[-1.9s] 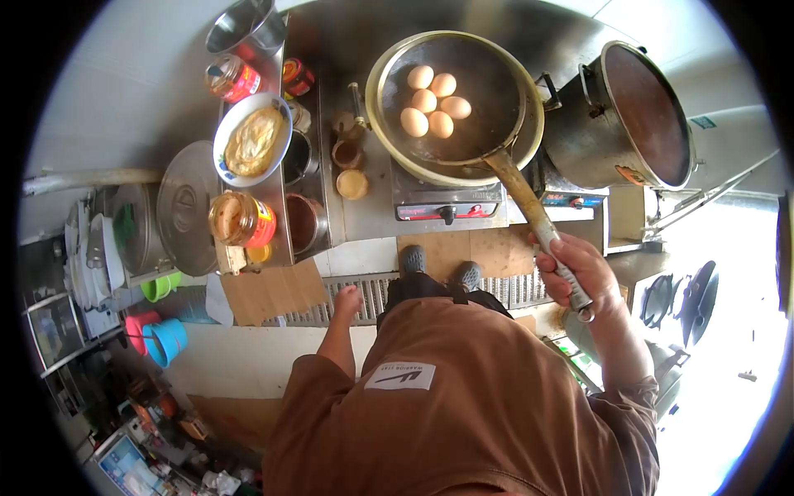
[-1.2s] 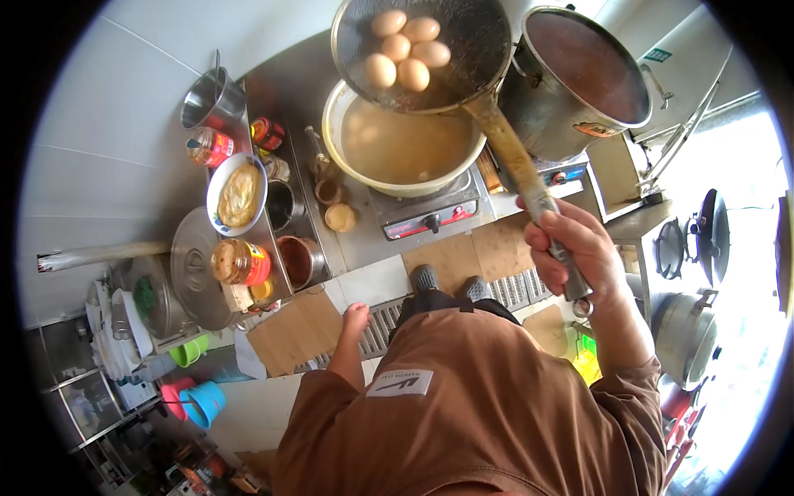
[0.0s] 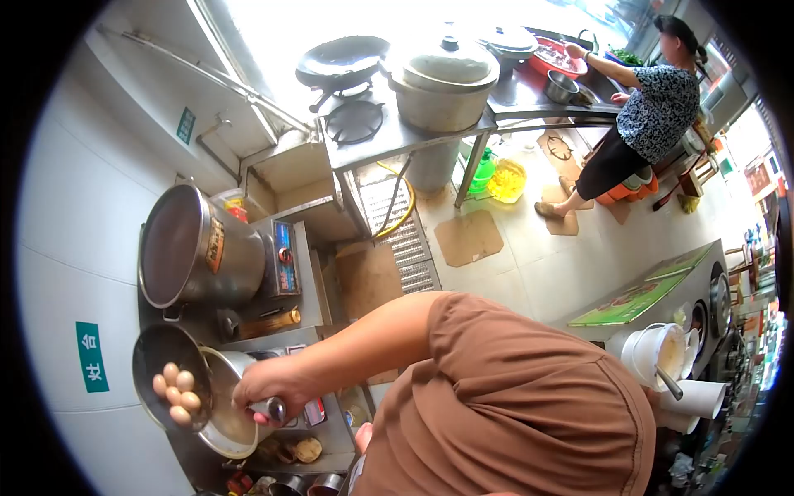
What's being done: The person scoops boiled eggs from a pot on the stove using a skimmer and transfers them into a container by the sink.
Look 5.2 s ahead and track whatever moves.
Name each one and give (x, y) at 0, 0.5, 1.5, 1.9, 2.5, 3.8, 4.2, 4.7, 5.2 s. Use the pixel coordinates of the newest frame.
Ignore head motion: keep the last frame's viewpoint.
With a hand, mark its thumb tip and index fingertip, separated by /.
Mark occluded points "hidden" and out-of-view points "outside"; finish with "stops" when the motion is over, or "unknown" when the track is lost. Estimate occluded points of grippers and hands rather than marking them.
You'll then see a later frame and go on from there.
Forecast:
long-handled mesh skimmer: (186, 379) (459, 13) (603, 42) (617, 64) (604, 79) (616, 41) (442, 3) (179, 323) (187, 407)
batch of six boiled eggs: (176, 392) (444, 4) (594, 37) (610, 61) (598, 77) hidden hidden hidden hidden
left hand: (371, 424)/(373, 425) (382, 379)/(381, 381) (445, 273)/(448, 274) (458, 226)/(460, 229) (488, 166)/(490, 169) (522, 257)/(516, 261) (484, 342)/(482, 345) (529, 353)/(529, 355) (480, 365)/(481, 367)
right hand: (235, 406)/(242, 410) (496, 63)/(489, 73) (614, 53)/(615, 54) (623, 73)/(623, 75) (606, 86)/(608, 87) (612, 71)/(608, 68) (521, 66)/(502, 67) (270, 257)/(277, 256) (227, 336)/(208, 333)

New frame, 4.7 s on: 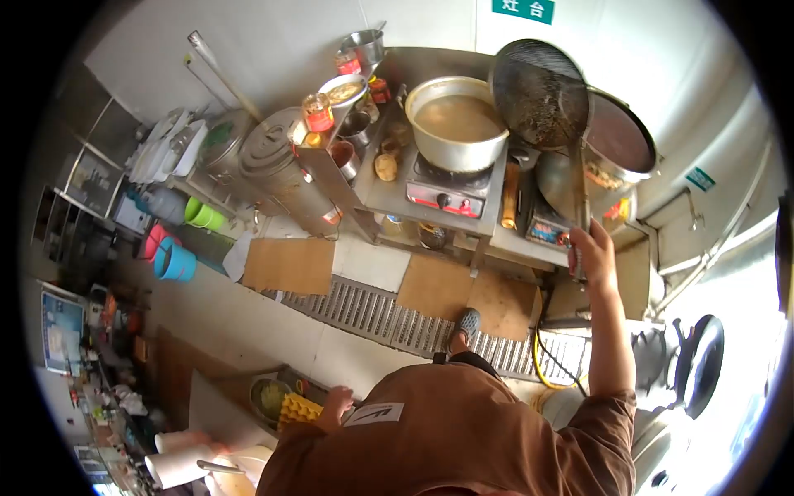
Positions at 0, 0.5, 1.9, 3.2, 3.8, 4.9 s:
long-handled mesh skimmer: (548, 112) (466, 82) (456, 85) (452, 86) (456, 84) (463, 89)
left hand: (350, 399)/(349, 397) (373, 355)/(371, 355) (360, 298)/(359, 300) (369, 309)/(368, 311) stops
right hand: (577, 226)/(575, 233) (519, 151)/(525, 134) (515, 142)/(515, 121) (520, 119)/(514, 102) (523, 119)/(519, 102) (530, 133)/(530, 122)

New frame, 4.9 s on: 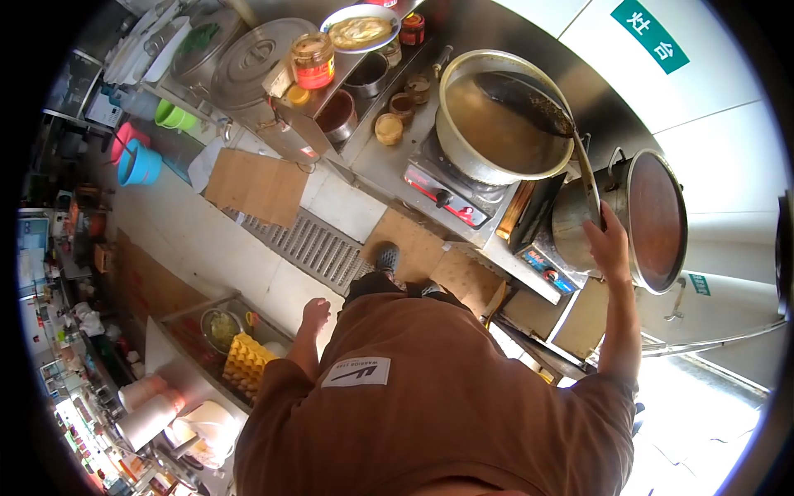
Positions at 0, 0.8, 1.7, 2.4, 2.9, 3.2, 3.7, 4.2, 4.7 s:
long-handled mesh skimmer: (536, 107) (520, 89) (526, 96) (518, 106) (514, 112) (511, 118) (512, 115) (518, 113) (522, 120)
batch of about ten boiled eggs: hidden hidden (490, 100) (490, 112) (483, 113) stops
right hand: (589, 223)/(595, 202) (574, 188)/(582, 166) (581, 186)/(584, 164) (576, 185)/(575, 187) (577, 180)/(579, 191) (577, 184)/(571, 191) (577, 188)/(568, 194) (573, 194)/(566, 200) (576, 194)/(567, 201)

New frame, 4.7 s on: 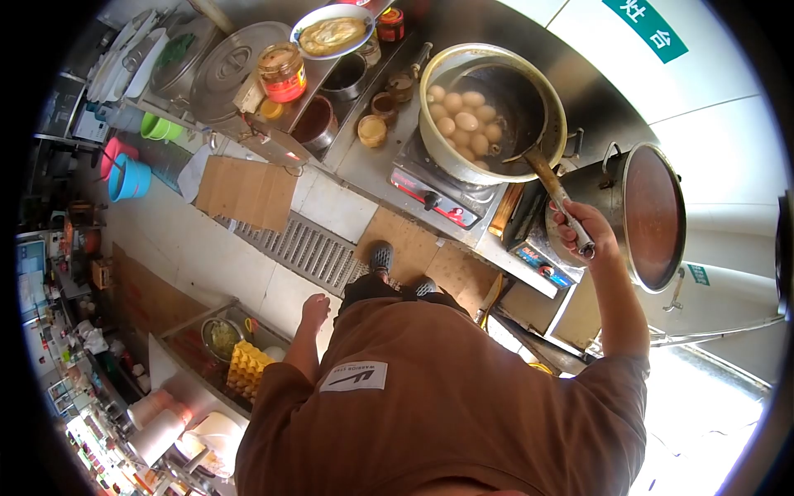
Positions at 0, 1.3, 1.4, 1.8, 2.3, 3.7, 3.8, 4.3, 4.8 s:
left hand: (328, 300)/(326, 296) (328, 302)/(327, 299) (328, 301)/(326, 297) (328, 303)/(327, 299) (327, 304)/(326, 300) (326, 290)/(326, 288) (325, 289)/(326, 287) (319, 273)/(320, 271) (319, 274)/(320, 272)
right hand: (568, 200)/(558, 207) (567, 223)/(567, 231) (567, 225)/(565, 231) (572, 227)/(571, 216) (567, 220)/(565, 211) (541, 228)/(540, 225) (541, 228)/(539, 226) (547, 230)/(544, 225) (562, 219)/(562, 231)

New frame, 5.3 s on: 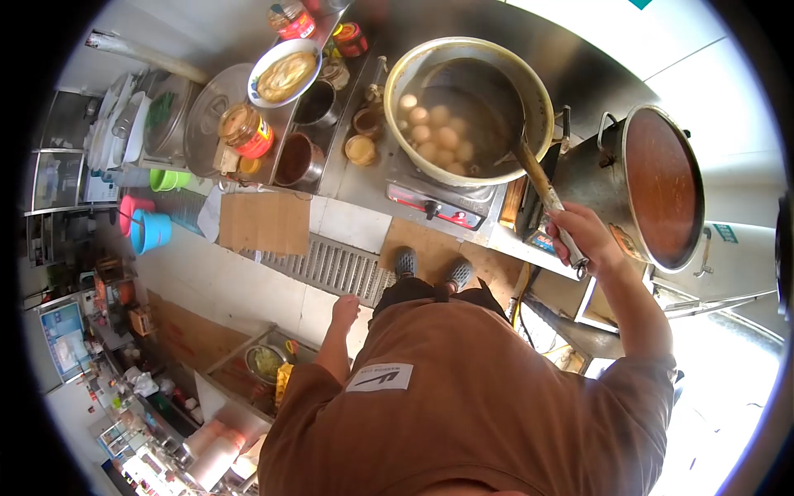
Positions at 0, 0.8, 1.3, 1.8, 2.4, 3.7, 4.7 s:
long-handled mesh skimmer: (484, 124) (473, 124) (469, 123) (484, 125) (464, 170) (431, 157) (573, 411)
batch of about ten boiled eggs: (435, 131) (432, 130) (433, 123) (452, 120) (410, 180) (392, 159) (585, 454)
left hand: (357, 299)/(355, 295) (354, 298)/(353, 295) (359, 295)/(357, 292) (362, 300)/(359, 296) (358, 313)/(355, 316) (336, 335)/(336, 330) (338, 288)/(336, 292)
right hand: (556, 209)/(558, 225) (552, 205)/(544, 214) (547, 199)/(535, 209) (561, 206)/(548, 212) (533, 232)/(541, 253) (509, 315)/(483, 303) (496, 421)/(490, 431)

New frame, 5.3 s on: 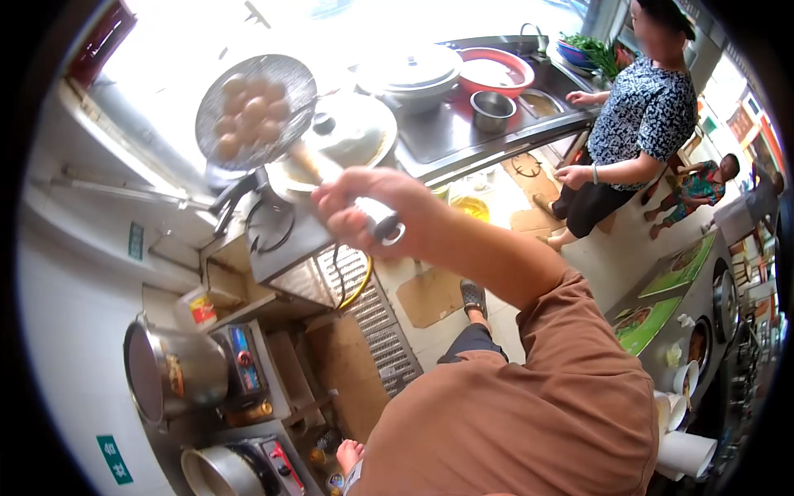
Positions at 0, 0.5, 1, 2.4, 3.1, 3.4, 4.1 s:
long-handled mesh skimmer: (268, 124) (537, 28) (570, 64) (578, 35) (131, 353) outside outside
batch of about ten boiled eggs: (251, 114) (529, 24) (566, 63) (586, 73) hidden hidden hidden
left hand: (352, 442)/(354, 444) (405, 348)/(409, 350) (421, 293)/(416, 297) (416, 296)/(411, 300) (396, 479)/(399, 478) (476, 483)/(480, 482) outside
right hand: (336, 189)/(322, 195) (555, 57)/(554, 58) (574, 78)/(576, 80) (562, 71)/(562, 73) (268, 356)/(257, 362) (202, 478)/(206, 476) (195, 458)/(183, 455)

